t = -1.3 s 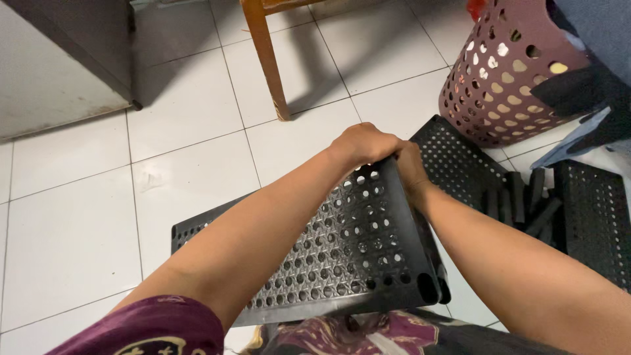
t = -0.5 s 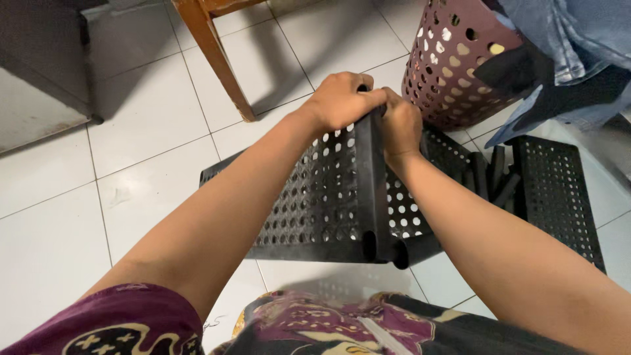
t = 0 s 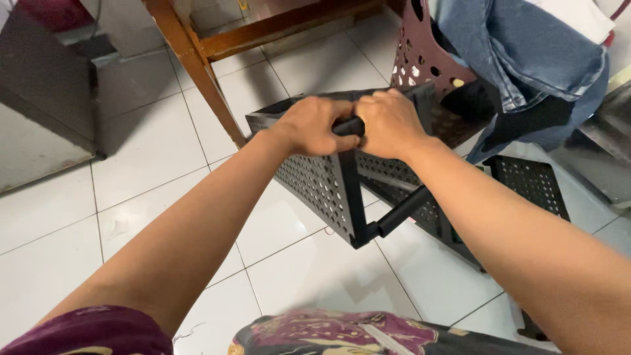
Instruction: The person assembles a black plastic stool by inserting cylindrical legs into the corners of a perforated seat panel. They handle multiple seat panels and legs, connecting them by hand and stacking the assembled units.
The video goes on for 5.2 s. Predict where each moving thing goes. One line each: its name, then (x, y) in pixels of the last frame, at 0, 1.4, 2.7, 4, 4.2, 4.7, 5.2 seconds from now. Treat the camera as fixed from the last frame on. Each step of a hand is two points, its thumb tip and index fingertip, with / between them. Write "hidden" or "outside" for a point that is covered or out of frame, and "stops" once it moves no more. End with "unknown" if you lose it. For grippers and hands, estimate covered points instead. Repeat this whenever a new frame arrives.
black perforated panel: (311, 177) (294, 200) (278, 142) (327, 155) (325, 168) (308, 165) (293, 159)
black perforated panel with legs: (394, 168) (353, 152) (341, 190) (342, 247) (340, 237) (337, 213) (333, 188)
left hand: (352, 145)/(349, 123) (326, 214)/(322, 189) (320, 193)/(323, 143) (334, 244)/(352, 205) (318, 261)/(328, 228) (336, 257)/(331, 214) (299, 229)/(299, 185)
right hand: (352, 138)/(360, 121) (335, 202)/(358, 189) (347, 190)/(352, 194) (360, 248)/(365, 246) (359, 275)/(368, 266) (324, 278)/(330, 274) (350, 268)/(357, 254)

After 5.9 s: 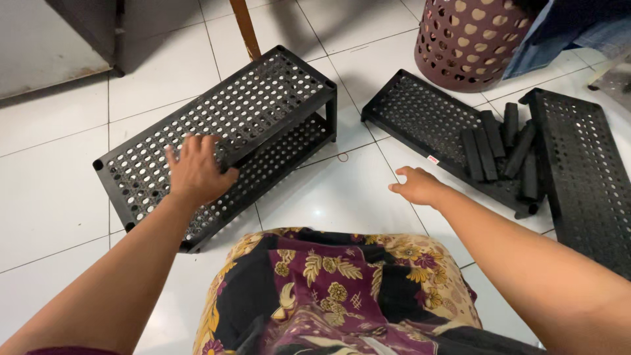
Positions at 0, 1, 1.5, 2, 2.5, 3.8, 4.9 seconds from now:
black perforated panel: (217, 133) (255, 140) (271, 149) (269, 141) (269, 140) (278, 143) (288, 137)
black perforated panel with legs: (266, 168) (373, 179) (378, 198) (379, 191) (378, 188) (377, 198) (362, 176)
black plastic tube leg: (331, 116) hidden hidden hidden hidden (421, 180) (424, 155)
left hand: (236, 174)/(214, 137) (383, 172)/(400, 130) (424, 174)/(424, 160) (433, 171)/(406, 159) (428, 170)/(401, 158) (417, 185)/(408, 168) (383, 128)/(381, 121)
right hand: (391, 188)/(399, 172) (382, 173)/(396, 147) (402, 191)/(400, 190) (393, 186)/(395, 188) (391, 184)/(393, 179) (404, 192)/(404, 190) (428, 112)/(412, 126)

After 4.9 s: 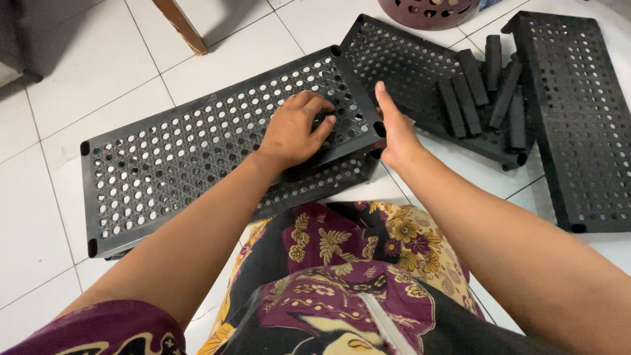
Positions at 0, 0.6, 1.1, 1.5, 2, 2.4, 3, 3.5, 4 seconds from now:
black perforated panel: (227, 148) (236, 107) (246, 123) (248, 116) (247, 130) (247, 149) (214, 102) (198, 71) (453, 115)
black perforated panel with legs: (311, 187) (250, 176) hidden hidden hidden (270, 207) stops
black plastic tube leg: (376, 153) (341, 196) hidden hidden hidden hidden (370, 241) stops
left hand: (331, 120)/(328, 111) (352, 104)/(347, 73) (395, 119)/(375, 109) (397, 117)/(375, 109) (396, 105)/(376, 105) (191, 131)/(127, 147) (145, 130)/(165, 121) (143, 89)/(153, 85) (361, 82)/(353, 85)
right hand: (380, 89)/(366, 107) (362, 149)/(363, 159) (374, 145)/(377, 120) (372, 141)/(373, 133) (391, 125)/(373, 148) (388, 109)/(372, 120) (444, 79)/(412, 94) (439, 96)/(412, 110) (559, 163)/(542, 159)

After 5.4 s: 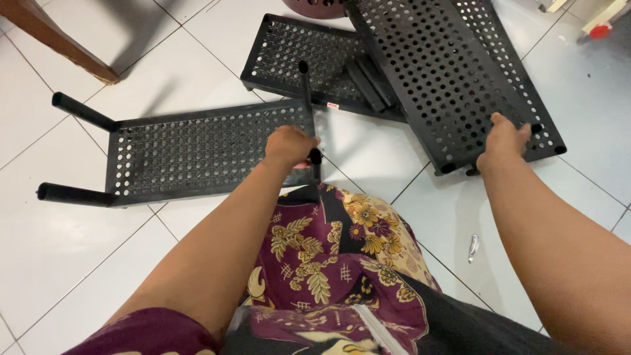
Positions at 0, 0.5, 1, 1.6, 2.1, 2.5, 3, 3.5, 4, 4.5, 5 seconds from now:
black perforated panel: (444, 74) (431, 87) stops
black perforated panel with legs: (212, 153) (219, 145) (192, 151) (177, 151) (135, 156) (146, 165) (151, 204) (151, 199) (142, 191) (145, 181) (132, 171)
black plastic tube leg: (315, 166) (331, 165) (321, 170) (318, 144) (332, 115) (344, 109) (346, 130) (347, 147) (342, 131) (339, 126) (368, 142)
left hand: (315, 141)/(308, 147) (310, 184)/(310, 164) (303, 214)/(319, 182) (302, 175)/(296, 164) (319, 199)/(306, 140) (326, 183)/(317, 136) (352, 194)/(332, 146) (348, 211)/(337, 181) (346, 184)/(333, 164) (345, 176)/(333, 166) (343, 175)/(333, 182)
right hand: (497, 117)/(514, 115) (334, 185)/(344, 153) (312, 175)/(322, 174) (312, 149)/(327, 164) (325, 79)/(337, 108) (329, 93)/(332, 104) (332, 128)/(339, 133) (335, 151)/(341, 161) (330, 140)/(333, 148) (328, 135)/(335, 142) (359, 136)/(364, 141)

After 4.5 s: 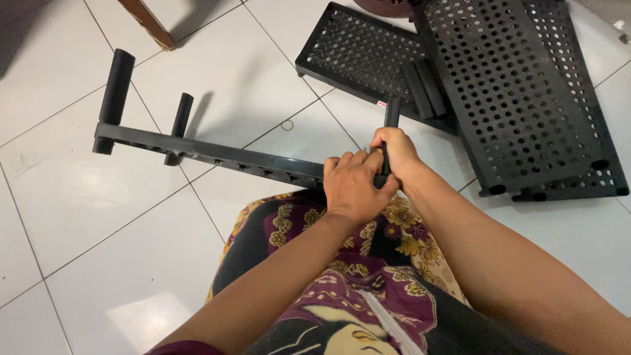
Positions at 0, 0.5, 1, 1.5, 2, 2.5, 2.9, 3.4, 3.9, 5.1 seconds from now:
black perforated panel with legs: (237, 160) (243, 149) (236, 144) (247, 140) (237, 160) (300, 208) (277, 212) (280, 172) (281, 143) (246, 153)
black plastic tube leg: (389, 130) (411, 150) (412, 98) (400, 105) stops
left hand: (392, 180)/(380, 169) (391, 180)/(379, 185) (390, 179)/(375, 188) (404, 223)/(382, 185) (378, 190)/(368, 159) (308, 301)/(293, 250) (395, 265)/(383, 181) (390, 233)/(385, 162) (415, 186)/(395, 146) (333, 44)/(339, 85)
right hand: (375, 137)/(381, 146) (401, 143)/(406, 148) (408, 100)/(422, 84) (387, 170)/(384, 179) (403, 139)/(400, 141) (392, 144)/(407, 144) (359, 163)/(378, 167) (427, 125)/(389, 148) (426, 102)/(401, 120) (353, 128)/(346, 120)

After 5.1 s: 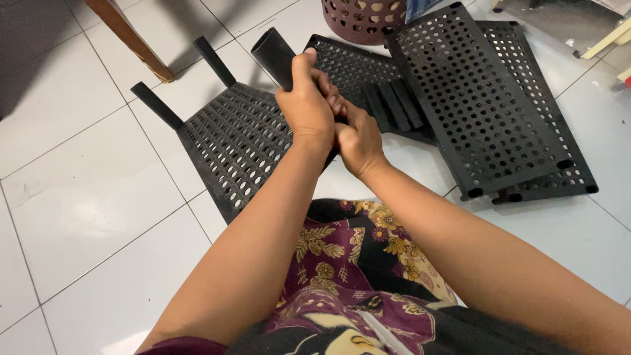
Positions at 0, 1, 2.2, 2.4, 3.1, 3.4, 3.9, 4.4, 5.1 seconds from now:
black perforated panel with legs: (242, 148) (238, 110) (207, 101) (203, 99) (200, 118) (200, 89) (155, 205) (201, 236) (203, 240)
left hand: (310, 52)/(318, 86) (310, 129)/(293, 126) (226, 166)/(220, 169) (220, 162)/(214, 166) (215, 179)/(196, 176) (209, 158)/(135, 109) (320, 119)/(294, 88) (336, 156)/(339, 117) (332, 154)/(336, 121)
right hand: (335, 126)/(329, 120) (325, 132)/(306, 151) (234, 204)/(239, 197) (227, 204)/(237, 195) (222, 226)/(232, 208) (199, 188)/(220, 173) (339, 113)/(329, 136) (341, 153)/(358, 145) (340, 151)/(357, 150)

